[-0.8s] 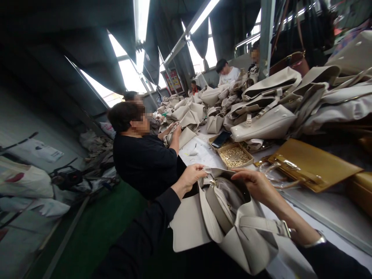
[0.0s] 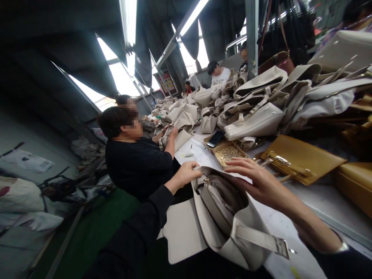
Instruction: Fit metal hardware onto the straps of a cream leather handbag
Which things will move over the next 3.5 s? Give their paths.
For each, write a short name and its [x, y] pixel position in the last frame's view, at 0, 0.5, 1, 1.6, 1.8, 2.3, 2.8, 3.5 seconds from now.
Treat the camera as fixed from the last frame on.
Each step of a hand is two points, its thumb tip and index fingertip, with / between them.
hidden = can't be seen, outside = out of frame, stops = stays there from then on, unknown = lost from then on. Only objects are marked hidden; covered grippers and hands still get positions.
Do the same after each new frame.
cream leather handbag with buckled strap: [224, 217] [214, 191] [244, 211] [246, 216] [243, 213] [246, 213] [256, 218] [249, 201]
left hand: [202, 175]/[202, 172] [185, 168]/[185, 163] [220, 223]/[218, 222] [253, 192]/[250, 192] [254, 185]/[256, 183] [252, 176]/[252, 178] [247, 169]/[251, 175] [241, 172]/[246, 177]

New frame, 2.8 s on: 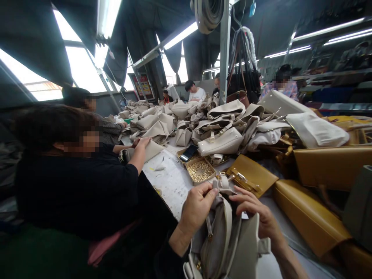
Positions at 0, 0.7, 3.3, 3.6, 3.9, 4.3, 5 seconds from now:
cream leather handbag with buckled strap: [224, 240] [218, 222] [216, 234] [217, 238] [218, 243] [219, 245] [226, 248]
left hand: [217, 189]/[220, 195] [212, 192]/[216, 197] [209, 190]/[212, 193] unknown
right hand: [237, 210]/[238, 219] [227, 165]/[223, 163] [179, 166]/[186, 164] [198, 219]/[202, 218] [223, 202]/[222, 197] [224, 199]/[222, 200] [226, 200]/[225, 198]

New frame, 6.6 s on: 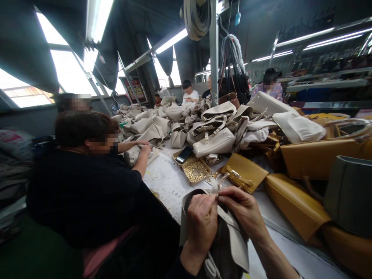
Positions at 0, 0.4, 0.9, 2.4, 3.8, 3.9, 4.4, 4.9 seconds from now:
cream leather handbag with buckled strap: [224, 244] [222, 244] [221, 246] [222, 278] [209, 265] [211, 266] [215, 263] [214, 265]
small gold screw post: [217, 196] [216, 197] [218, 198] hidden hidden hidden [195, 194] [192, 194]
left hand: [211, 199]/[219, 198] [208, 202]/[219, 202] [211, 202]/[218, 198] [205, 193]/[204, 199] [194, 202]/[194, 204] [195, 197]/[195, 204] [199, 195]/[197, 207] [197, 197]/[199, 206]
right hand: [219, 198]/[220, 196] [217, 199]/[218, 200] [221, 201]/[222, 204] [211, 228]/[209, 236] [203, 210]/[201, 211] stops

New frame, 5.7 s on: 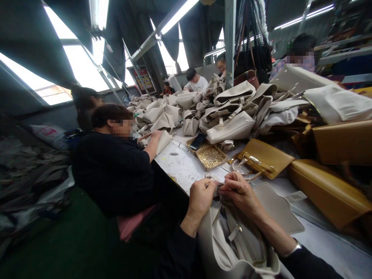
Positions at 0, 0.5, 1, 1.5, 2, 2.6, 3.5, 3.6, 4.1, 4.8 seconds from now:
cream leather handbag with buckled strap: [237, 240] [237, 238] [236, 237] [236, 238] [236, 241] [233, 236] [232, 231] [230, 229] [229, 222] [224, 243]
left hand: [216, 181]/[218, 188] [215, 181]/[218, 186] [213, 180]/[215, 185] [212, 180]/[214, 186] [210, 181]/[213, 186] [217, 187]/[213, 184] [208, 189]/[213, 187] [208, 191]/[213, 189] [210, 196]/[213, 192] [209, 214]/[214, 211]
right hand: [220, 190]/[221, 194] [219, 190]/[224, 186] [216, 189]/[222, 181] [217, 189]/[222, 185] [219, 189]/[219, 184] [217, 186]/[218, 187] [222, 195]/[219, 198] [222, 196]/[220, 203] [226, 154]/[222, 150] [211, 165]/[212, 161]

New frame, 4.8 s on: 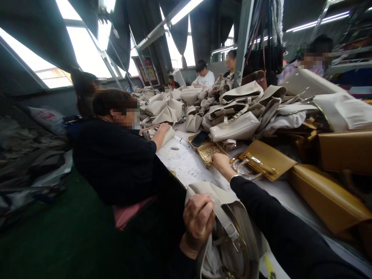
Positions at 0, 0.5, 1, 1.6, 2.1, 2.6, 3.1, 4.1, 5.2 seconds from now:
cream leather handbag with buckled strap: [224, 236] [228, 228] [226, 235] [231, 240] [230, 241] [228, 240] [225, 241] [229, 243] [224, 241]
small gold stud cap: hidden hidden [206, 163] [220, 202] [219, 203] [215, 202] hidden hidden hidden
left hand: [210, 208]/[216, 206] [212, 209]/[218, 207] [210, 211]/[216, 210] [215, 210]/[218, 211] [216, 210]/[218, 210] [214, 211]/[214, 213] [209, 211]/[209, 212] [212, 214]/[213, 215] [212, 212]/[208, 213]
right hand: [211, 162]/[213, 158] [211, 157]/[213, 158] [207, 165]/[206, 163] [222, 205]/[218, 200] [220, 203]/[216, 203] [216, 202]/[214, 206] [217, 203]/[219, 210] [218, 205]/[221, 210] [216, 211]/[217, 208]

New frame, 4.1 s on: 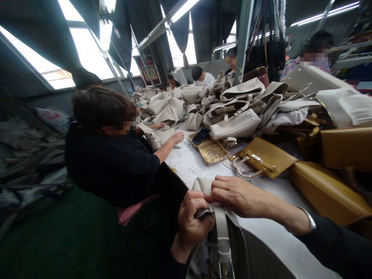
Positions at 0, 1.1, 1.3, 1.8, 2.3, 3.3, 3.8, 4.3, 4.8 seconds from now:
cream leather handbag with buckled strap: [224, 239] [219, 237] [217, 236] [217, 236] [218, 236] [220, 234] [225, 239] [224, 243] [209, 223]
left hand: [208, 211]/[208, 212] [208, 209]/[204, 210] [208, 208]/[203, 209] [206, 208]/[204, 210] [207, 207]/[203, 209] [202, 203]/[198, 204] [205, 202]/[201, 203] [208, 189]/[205, 186] [198, 178]/[195, 177]
right hand: [213, 202]/[217, 207] [211, 207]/[213, 205] [214, 202]/[210, 205] [205, 206]/[209, 205] [212, 202]/[212, 205] [210, 199]/[206, 199] [208, 196]/[210, 201] [210, 182]/[217, 190] [214, 178]/[212, 184]

